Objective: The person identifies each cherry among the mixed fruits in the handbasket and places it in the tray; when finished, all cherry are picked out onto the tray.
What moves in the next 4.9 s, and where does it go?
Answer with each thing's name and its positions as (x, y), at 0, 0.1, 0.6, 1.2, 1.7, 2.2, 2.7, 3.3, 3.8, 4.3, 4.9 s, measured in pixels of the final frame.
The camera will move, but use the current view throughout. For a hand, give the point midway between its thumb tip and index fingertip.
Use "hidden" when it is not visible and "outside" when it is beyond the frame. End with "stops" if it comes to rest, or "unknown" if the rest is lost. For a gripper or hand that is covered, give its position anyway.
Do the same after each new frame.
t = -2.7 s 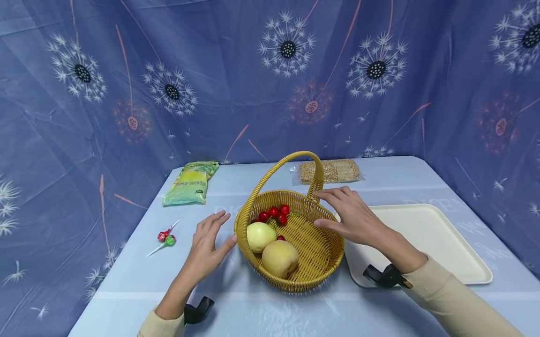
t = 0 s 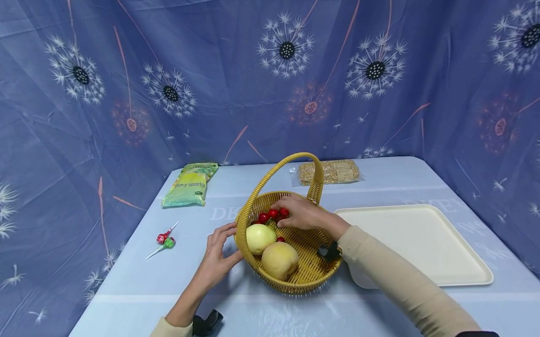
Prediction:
dark red cherry: hidden hidden (281, 221) (284, 225) (285, 227) (285, 226) (283, 218) (295, 211) (321, 207) (345, 209) (353, 222)
right hand: (275, 218) (275, 219) (277, 224) (280, 228) (283, 230) (283, 230) (281, 221) (292, 214) (320, 209) (344, 212) (354, 224)

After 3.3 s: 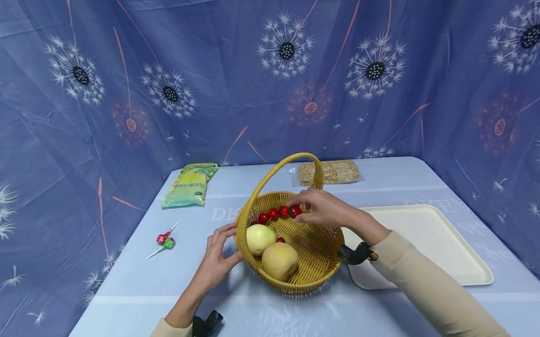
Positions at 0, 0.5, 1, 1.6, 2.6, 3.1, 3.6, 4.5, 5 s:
dark red cherry: (295, 212) (321, 207) (345, 210) (353, 222) (355, 229) stops
right hand: (292, 214) (320, 209) (344, 212) (354, 224) (355, 231) (357, 224) (342, 215) (293, 213) (279, 217)

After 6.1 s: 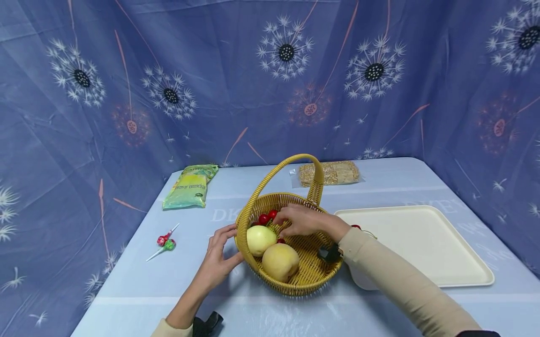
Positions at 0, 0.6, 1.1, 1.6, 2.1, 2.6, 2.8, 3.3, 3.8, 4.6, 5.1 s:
red cherry: (280, 242) (280, 242) (280, 242) (281, 241) (281, 229) (286, 216) (293, 213) (317, 209) (345, 219) (366, 236) (366, 241)
right hand: (277, 233) (281, 242) (284, 246) (284, 246) (281, 231) (286, 217) (292, 214) (319, 212) (349, 221) (369, 240) (370, 243)

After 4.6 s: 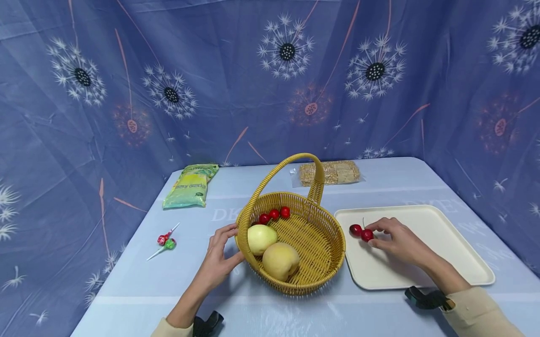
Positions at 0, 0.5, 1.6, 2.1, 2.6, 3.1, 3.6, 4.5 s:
right hand: (369, 239) (371, 243) (357, 228) (328, 218) (302, 208) (285, 206) (280, 210) (280, 222)

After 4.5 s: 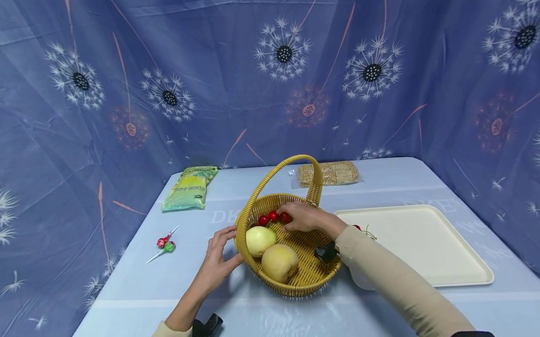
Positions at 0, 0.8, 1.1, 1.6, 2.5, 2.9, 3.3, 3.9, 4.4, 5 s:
red cherry: (285, 218) (289, 225) (289, 226) (287, 220) (330, 208) (364, 216) (380, 226) (383, 238) (382, 242) (382, 243)
right hand: (279, 223) (285, 233) (288, 232) (282, 224) (326, 212) (361, 218) (379, 227) (383, 240) (383, 241) (373, 228)

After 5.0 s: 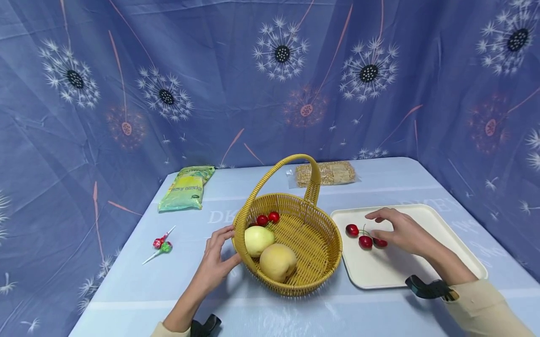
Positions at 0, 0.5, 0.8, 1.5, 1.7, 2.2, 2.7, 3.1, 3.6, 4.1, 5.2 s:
red cherry: (273, 217) (273, 217) (273, 217) (273, 217) (273, 217) (273, 217) (273, 217) (274, 217) (276, 223) (277, 227) (289, 213)
right hand: (371, 227) (339, 217) (319, 215) (288, 213) (282, 212) (271, 215) (270, 218) (271, 220) (273, 226) (275, 231) (286, 215)

